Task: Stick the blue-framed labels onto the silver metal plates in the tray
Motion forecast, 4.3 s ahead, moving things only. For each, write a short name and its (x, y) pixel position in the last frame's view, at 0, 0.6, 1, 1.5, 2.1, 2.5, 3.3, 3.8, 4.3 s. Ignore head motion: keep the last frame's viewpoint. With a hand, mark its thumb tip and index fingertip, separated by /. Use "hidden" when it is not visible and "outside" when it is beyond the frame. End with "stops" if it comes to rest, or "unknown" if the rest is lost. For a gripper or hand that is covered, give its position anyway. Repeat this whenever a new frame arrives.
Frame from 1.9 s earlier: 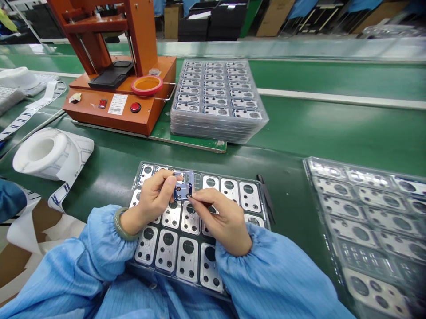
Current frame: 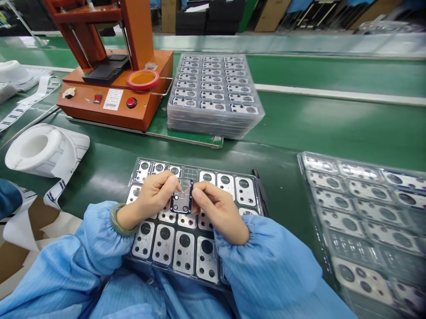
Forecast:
silver metal plate with blue label: (182, 197) (185, 208) (185, 210) (180, 197) (182, 199) (181, 186) (181, 181) (189, 177) (189, 177)
left hand: (176, 177)/(178, 191) (184, 188)/(175, 203) (186, 191)/(178, 204) (180, 182)/(184, 187) (171, 187)/(182, 187) (177, 169)/(176, 179) (177, 167)/(177, 170) (176, 167)/(177, 171) (149, 179)/(156, 172)
right hand: (190, 190)/(190, 200) (189, 188)/(191, 202) (187, 189)/(190, 203) (183, 194)/(191, 205) (183, 197)/(194, 207) (184, 190)/(190, 202) (189, 187)/(190, 196) (193, 180)/(197, 189) (190, 183)/(196, 188)

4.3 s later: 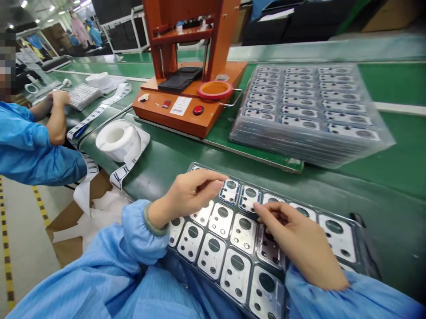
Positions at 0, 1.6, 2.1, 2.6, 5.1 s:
white label strip unwinding from roll: (125, 168) (120, 185) (123, 183) (118, 184) (119, 167)
left hand: (217, 187)/(224, 182) (121, 214)/(123, 214) (116, 211)/(118, 210) (99, 209)/(99, 208) (48, 213)/(53, 207)

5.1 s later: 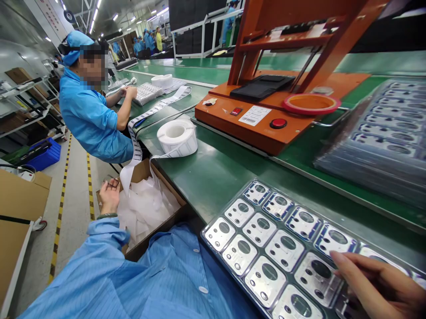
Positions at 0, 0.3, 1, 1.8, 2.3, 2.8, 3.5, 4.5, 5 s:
blue-framed clear label: (112, 183) (167, 167) (389, 278) (359, 258) (391, 278) outside (415, 300) (408, 300) (402, 298)
left hand: (108, 180)/(111, 177) (173, 177)/(170, 164) (367, 282)/(392, 253) (314, 234)/(336, 218) (365, 268)/(346, 257) (407, 281)/(373, 275) (396, 290)/(378, 291) (389, 288)/(373, 289) (380, 289)/(373, 288)

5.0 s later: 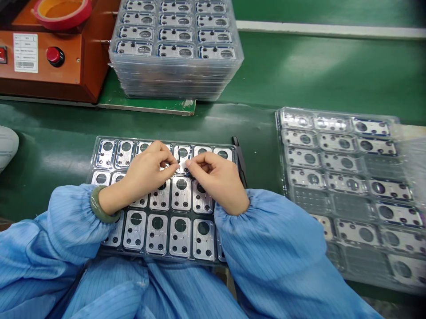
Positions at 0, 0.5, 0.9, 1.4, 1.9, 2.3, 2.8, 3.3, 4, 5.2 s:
silver metal plate: (182, 159) (182, 159) (182, 159) (182, 159) (182, 159) (182, 159) (201, 142) (192, 151) (183, 160) (174, 171)
blue-framed clear label: (182, 162) (181, 161) (182, 162) (182, 161) (182, 161) (183, 160) (197, 147) (191, 154) (184, 162) (174, 173)
left hand: (175, 165)/(175, 166) (174, 167)/(174, 166) (174, 166)/(174, 166) (175, 167)/(174, 165) (175, 168)/(173, 164) (173, 162)/(172, 165) (171, 159)/(181, 144) (184, 159)/(193, 152) (173, 159)/(179, 154) (166, 159)/(172, 166)
right hand: (187, 162)/(190, 168) (189, 163)/(189, 170) (193, 166)/(189, 167) (191, 166)/(189, 167) (186, 169)/(190, 165) (187, 165)/(192, 161) (198, 160)/(202, 157) (191, 169)/(195, 165) (186, 173)/(189, 174) (178, 183)/(179, 184)

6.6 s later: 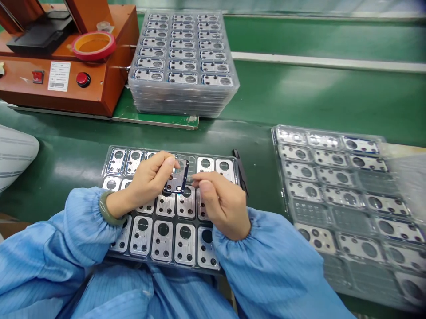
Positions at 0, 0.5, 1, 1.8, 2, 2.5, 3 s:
silver metal plate: (177, 177) (179, 176) (181, 184) (181, 198) (181, 199) (185, 198) (180, 173)
blue-framed clear label: (178, 179) (179, 178) (181, 186) (181, 201) (181, 201) (185, 201) (180, 175)
left hand: (174, 159)/(178, 169) (174, 160)/(179, 170) (177, 166)/(182, 177) (181, 184)/(179, 190) (177, 184)/(179, 190) (182, 178)/(182, 186) (176, 156)/(174, 165)
right hand: (202, 181)/(191, 181) (183, 187)/(188, 198) (188, 183)/(192, 195) (187, 189)/(192, 204) (186, 190)/(192, 204) (191, 186)/(197, 200) (188, 188)/(191, 196)

